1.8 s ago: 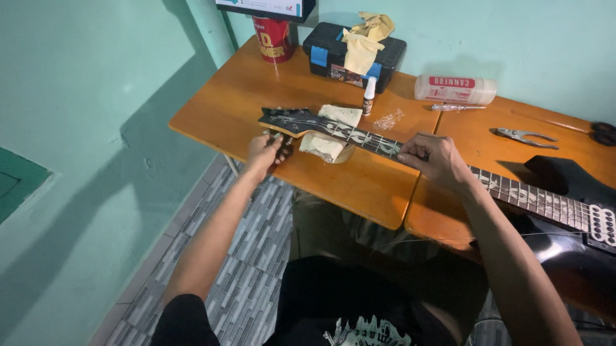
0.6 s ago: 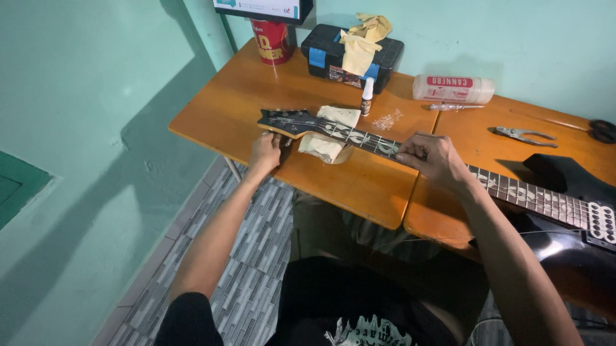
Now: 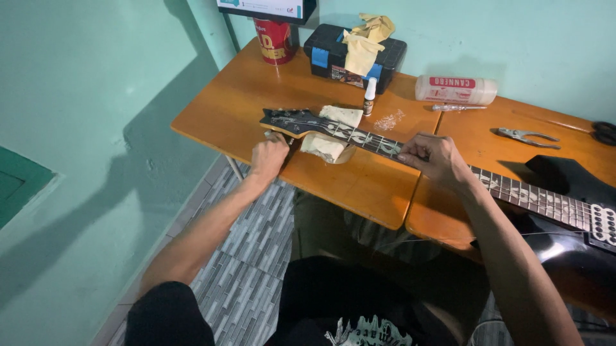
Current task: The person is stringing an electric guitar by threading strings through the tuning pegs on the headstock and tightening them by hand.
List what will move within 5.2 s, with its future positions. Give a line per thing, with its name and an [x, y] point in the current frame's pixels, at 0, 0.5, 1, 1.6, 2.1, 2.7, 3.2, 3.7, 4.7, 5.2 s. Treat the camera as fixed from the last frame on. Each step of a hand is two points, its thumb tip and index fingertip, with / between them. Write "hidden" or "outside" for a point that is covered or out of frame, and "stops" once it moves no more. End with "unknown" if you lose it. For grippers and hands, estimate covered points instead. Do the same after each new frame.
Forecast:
left hand: [273, 149]/[274, 138] [280, 146]/[274, 140] [280, 135]/[283, 145] [282, 133]/[287, 139] [280, 145]/[279, 149] [276, 150]/[274, 143] [280, 133]/[284, 140] [280, 135]/[279, 144] [281, 142]/[280, 145] [280, 132]/[285, 139]
right hand: [399, 159]/[402, 153] [399, 161]/[400, 153] [398, 158]/[402, 153] [395, 151]/[394, 148] [395, 155]/[390, 149] [391, 153]/[389, 148] [391, 155]/[389, 149] [392, 154]/[389, 149] [391, 157]/[392, 151] [394, 158]/[394, 152]

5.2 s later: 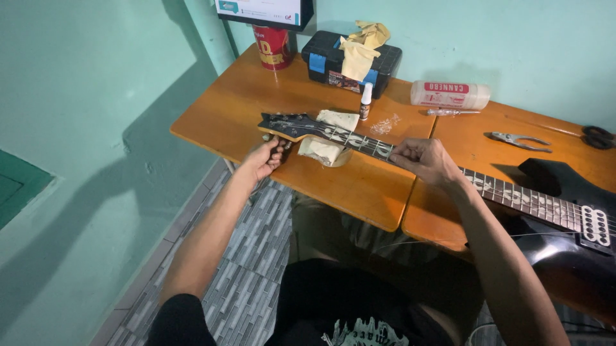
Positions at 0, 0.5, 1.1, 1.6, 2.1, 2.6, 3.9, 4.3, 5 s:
left hand: [279, 136]/[283, 143] [278, 142]/[275, 147] [272, 153]/[274, 142] [275, 136]/[280, 143] [278, 136]/[280, 143] [279, 148]/[277, 152] [278, 138]/[279, 143] [279, 139]/[280, 144] [272, 154]/[273, 142]

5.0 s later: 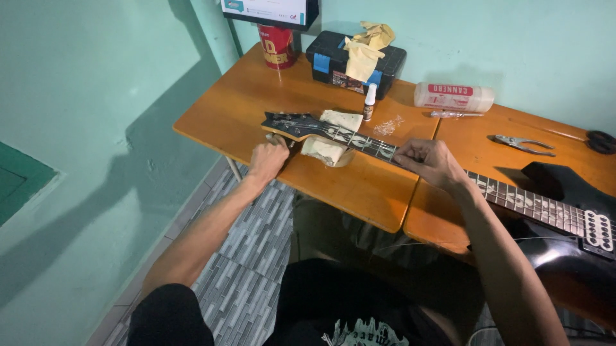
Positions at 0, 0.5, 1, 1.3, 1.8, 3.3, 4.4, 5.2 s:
left hand: [274, 152]/[275, 140] [280, 136]/[283, 143] [282, 134]/[282, 141] [281, 139]/[281, 144] [275, 152]/[275, 140] [276, 148]/[275, 142] [282, 137]/[283, 141] [276, 150]/[276, 137]

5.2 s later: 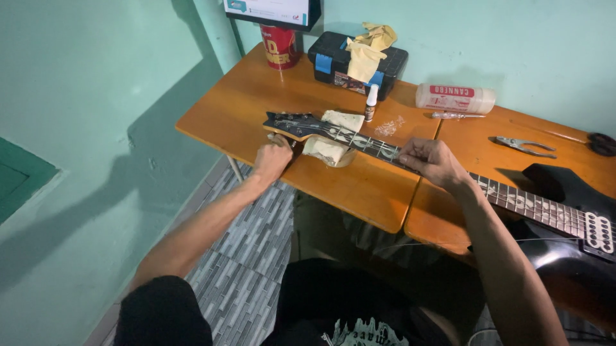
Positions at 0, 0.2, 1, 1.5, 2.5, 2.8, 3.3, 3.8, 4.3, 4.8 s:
left hand: [278, 151]/[278, 138] [276, 151]/[277, 140] [285, 137]/[287, 142] [280, 150]/[280, 148] [282, 137]/[281, 144] [284, 138]/[283, 142] [277, 151]/[278, 141] [284, 145]/[280, 147] [283, 137]/[286, 142] [283, 148]/[281, 149]

